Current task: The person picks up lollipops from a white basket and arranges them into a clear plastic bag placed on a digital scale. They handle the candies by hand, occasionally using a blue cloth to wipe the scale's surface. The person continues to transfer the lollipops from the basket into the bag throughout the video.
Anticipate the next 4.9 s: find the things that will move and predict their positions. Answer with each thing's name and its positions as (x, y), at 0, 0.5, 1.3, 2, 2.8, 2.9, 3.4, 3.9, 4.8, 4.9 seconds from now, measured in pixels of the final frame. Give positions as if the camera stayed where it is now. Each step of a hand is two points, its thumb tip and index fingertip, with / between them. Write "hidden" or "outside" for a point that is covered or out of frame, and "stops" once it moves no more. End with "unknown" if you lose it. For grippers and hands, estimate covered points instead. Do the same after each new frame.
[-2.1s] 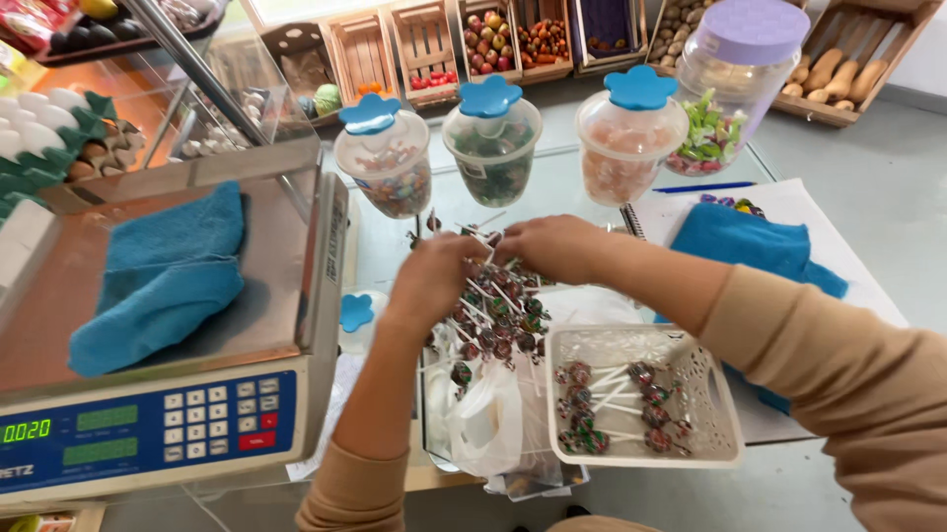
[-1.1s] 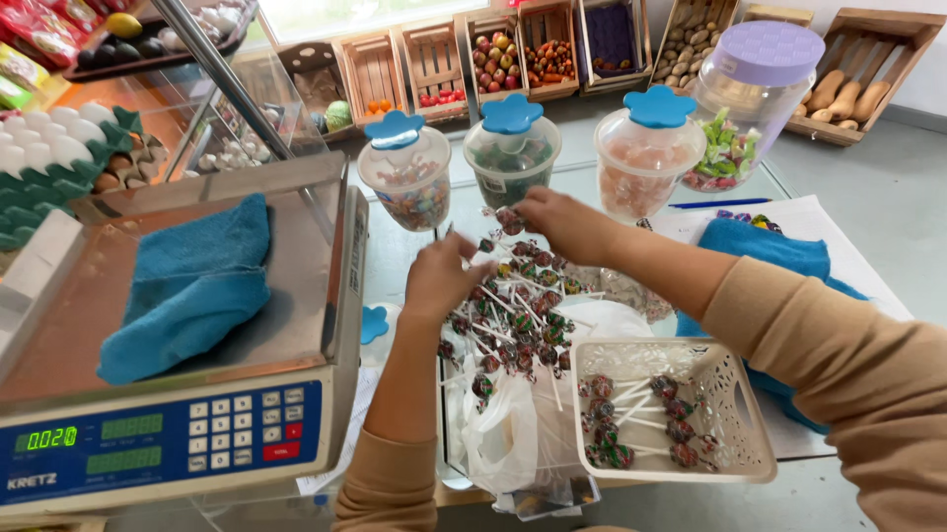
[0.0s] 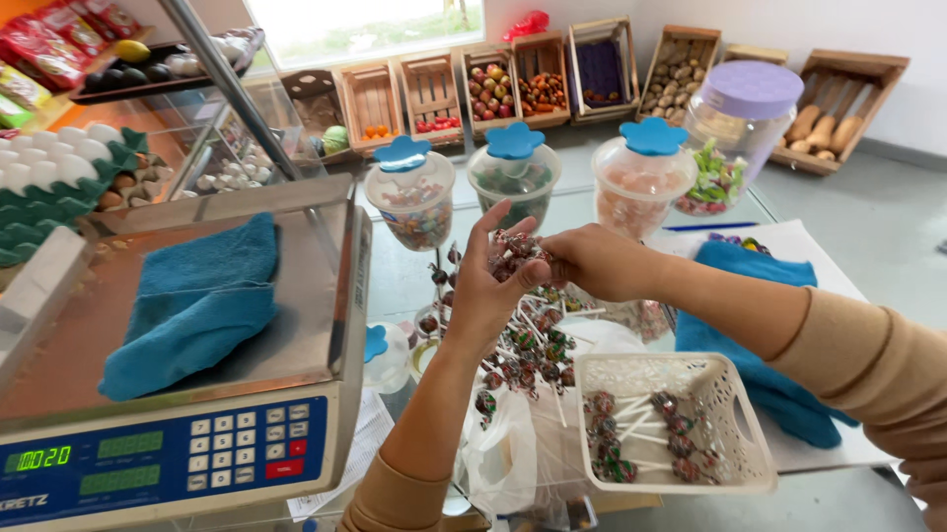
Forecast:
bunch of wrapped lollipops: (518, 254) (619, 305) (577, 344) (633, 364) (618, 354) (625, 363) (654, 407) (689, 337) (666, 389) (683, 409)
left hand: (550, 267)/(505, 207) (636, 302)/(629, 280) (589, 345)/(576, 315) (649, 371)/(646, 347) (642, 366)/(640, 358) (636, 373)/(648, 364) (673, 429)/(659, 406) (714, 384)/(693, 284) (684, 420)/(673, 383) (703, 435)/(697, 412)
right hand: (548, 271)/(555, 275) (645, 347)/(644, 352) (652, 411)/(625, 397) (709, 419)/(659, 359) (694, 418)/(680, 420) (677, 423)/(673, 421) (712, 421)/(686, 381) (709, 399)/(697, 344) (684, 458)/(685, 429) (705, 417)/(711, 411)

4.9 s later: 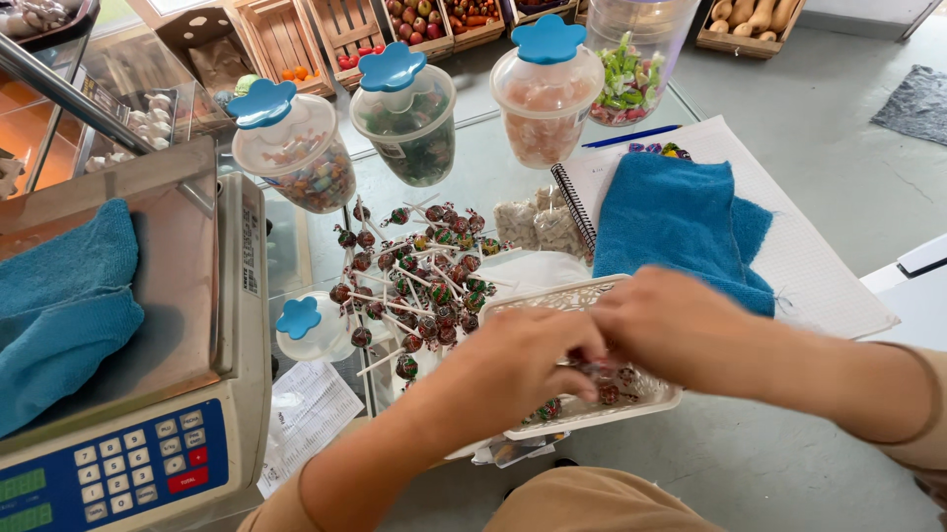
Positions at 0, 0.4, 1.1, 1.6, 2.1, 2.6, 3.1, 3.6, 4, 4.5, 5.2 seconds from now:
small bunch of green and red lollipops: hidden hidden hidden hidden (396, 210) (381, 200) (341, 220) (553, 302) (543, 326) (544, 351) hidden
left hand: (600, 387)/(594, 362) (642, 397)/(616, 392) (602, 386)/(605, 395) (371, 240)/(382, 232) (369, 212)/(375, 202) (377, 234)/(371, 233) (365, 221)/(365, 220) (356, 211)/(362, 202) (380, 215)/(380, 196) (386, 217)/(387, 199) (395, 219)/(394, 201)
right hand: (620, 355)/(624, 348) (688, 344)/(673, 310) (623, 356)/(607, 335) (458, 233)/(449, 225) (421, 208)/(408, 212) (389, 209)/(392, 198) (350, 217)/(348, 208) (565, 317)/(567, 312) (559, 317)/(577, 321) (561, 337)/(581, 340) (543, 327)/(554, 324)

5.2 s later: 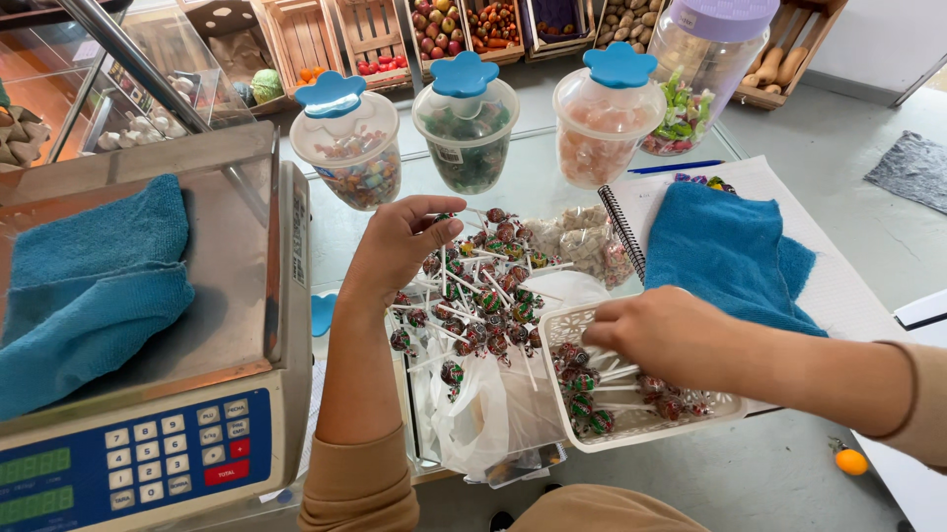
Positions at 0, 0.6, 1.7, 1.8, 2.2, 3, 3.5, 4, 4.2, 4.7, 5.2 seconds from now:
handful of dark wrapped lollipops: hidden hidden hidden hidden hidden hidden hidden hidden (517, 249) (506, 242) (444, 217)
left hand: (460, 226)/(458, 209) (467, 228)/(467, 209) (458, 247)/(438, 225) (414, 229)/(395, 213) (456, 279)/(471, 261) (562, 294)/(563, 272) (565, 327)/(573, 296) (483, 270)/(497, 261) (491, 263)/(501, 251) (486, 215)/(509, 216) (450, 206)/(457, 194)
right hand: (600, 350)/(611, 348) (603, 401)/(599, 378) (641, 394)/(601, 383) (623, 415)/(599, 403) (605, 404)/(600, 381) (640, 382)/(634, 365) (599, 435)/(597, 418) (583, 300)/(591, 289) (557, 285)/(547, 262) (528, 256)/(524, 268) (524, 252)/(517, 230)

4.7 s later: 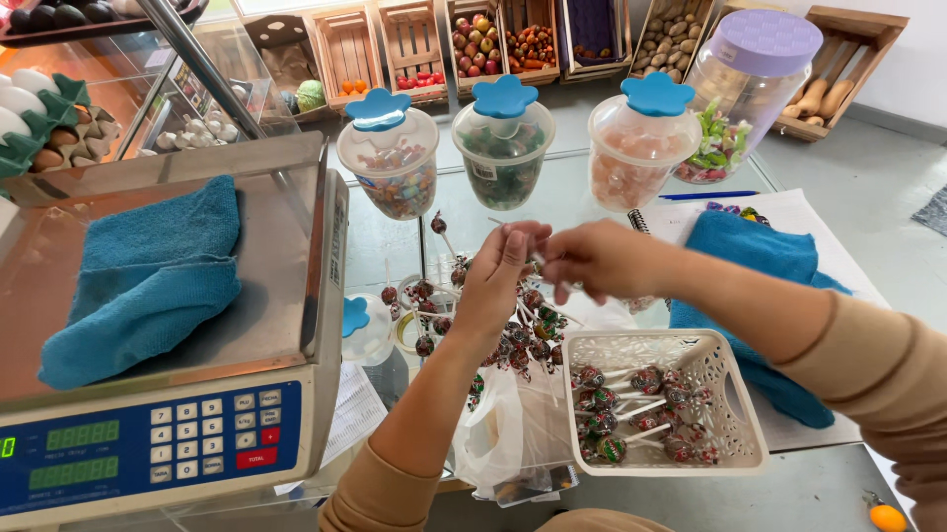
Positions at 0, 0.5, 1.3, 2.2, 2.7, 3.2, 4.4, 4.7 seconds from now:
handful of dark wrapped lollipops: (534, 254) (477, 227) (507, 236) hidden hidden (695, 396) hidden hidden
left hand: (518, 227)/(539, 230) (484, 217)/(491, 205) (515, 240)/(508, 210) (667, 384)/(680, 372) (671, 385)/(677, 362) (701, 414)/(686, 384) (710, 397)/(695, 389) (726, 409)/(717, 402)
right hand: (554, 269)/(550, 280) (551, 265)/(545, 244) (525, 240)/(504, 220) (680, 414)/(706, 423) (679, 408)/(700, 422) (812, 428)/(799, 396) (814, 474)/(792, 435) (821, 473)/(799, 440)

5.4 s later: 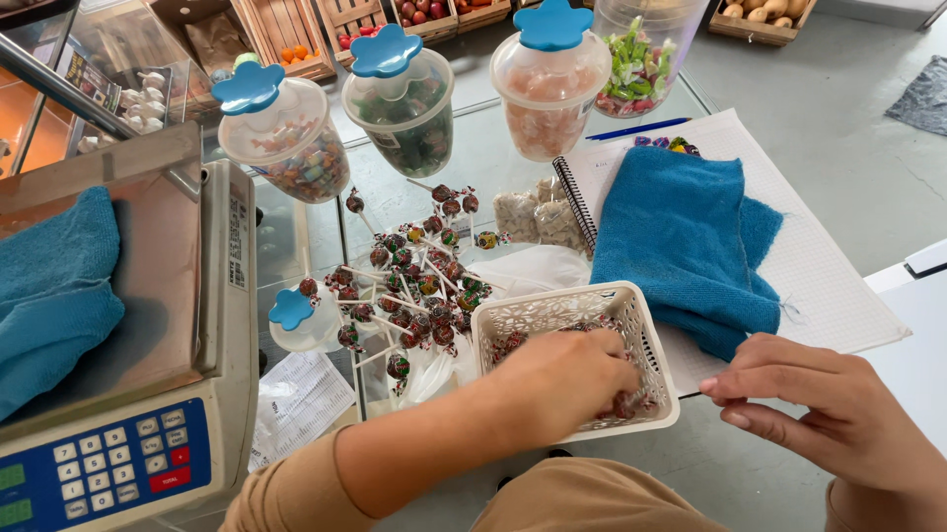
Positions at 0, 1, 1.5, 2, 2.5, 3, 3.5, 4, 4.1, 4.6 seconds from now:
green and yellow wrapped lollipop: hidden hidden (416, 196) (362, 194) (382, 234) (419, 273) (463, 318) (516, 373) (520, 398) hidden
green wrapped lollipops: hidden hidden (502, 175) (480, 231) (486, 184) (706, 243) (576, 362) (556, 347) (552, 344) (535, 332)
left hand: (599, 395)/(622, 391) (428, 241)/(456, 227) (404, 201)/(407, 191) (377, 206)/(351, 180) (437, 258)/(401, 204) (510, 347)/(523, 339) (507, 339)/(529, 328) (494, 397)/(517, 358) (511, 414)/(525, 375) (472, 351)/(465, 321)
right hand: (731, 424)/(706, 389) (495, 250)/(484, 228) (482, 210)/(455, 185) (474, 269)/(476, 245) (458, 225)/(451, 200) (655, 287)/(655, 244) (590, 372)/(593, 358) (552, 352)/(525, 349) (556, 348)/(536, 344) (559, 408)/(533, 381)

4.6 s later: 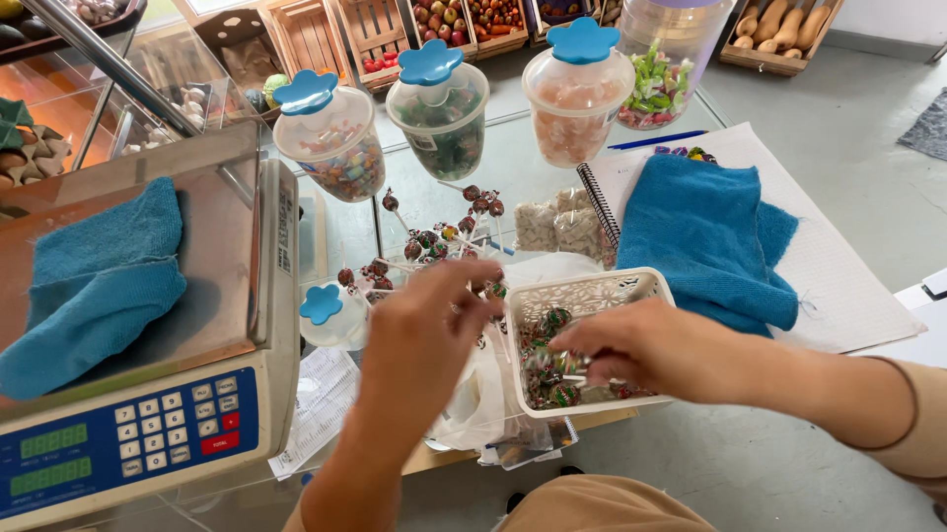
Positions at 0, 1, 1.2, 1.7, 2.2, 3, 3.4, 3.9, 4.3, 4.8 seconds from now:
white perforated plastic basket: (596, 341) (596, 341) (596, 341) (596, 341) (596, 341) (596, 341) (596, 328) (605, 328) stops
yellow wrapped lollipop: (450, 232) (451, 221) (451, 220) (433, 206) (444, 195) hidden hidden hidden (612, 286) (612, 286)
left hand: (505, 311)/(501, 282) (449, 230)/(457, 218) (444, 230)/(454, 219) (424, 213)/(436, 201) (447, 200)/(448, 184) (582, 311)/(601, 320) (622, 300)/(621, 304) (603, 300)/(613, 293) (397, 215)/(404, 205) (395, 207)/(395, 189)
right hand: (581, 375)/(556, 352) (519, 247)/(520, 244) (490, 213)/(492, 180) (546, 287)/(528, 276) (524, 329)/(523, 326) (680, 291)/(665, 264) (764, 304)/(752, 283) (665, 299)/(656, 283) (544, 224)/(529, 213) (501, 207)/(491, 192)

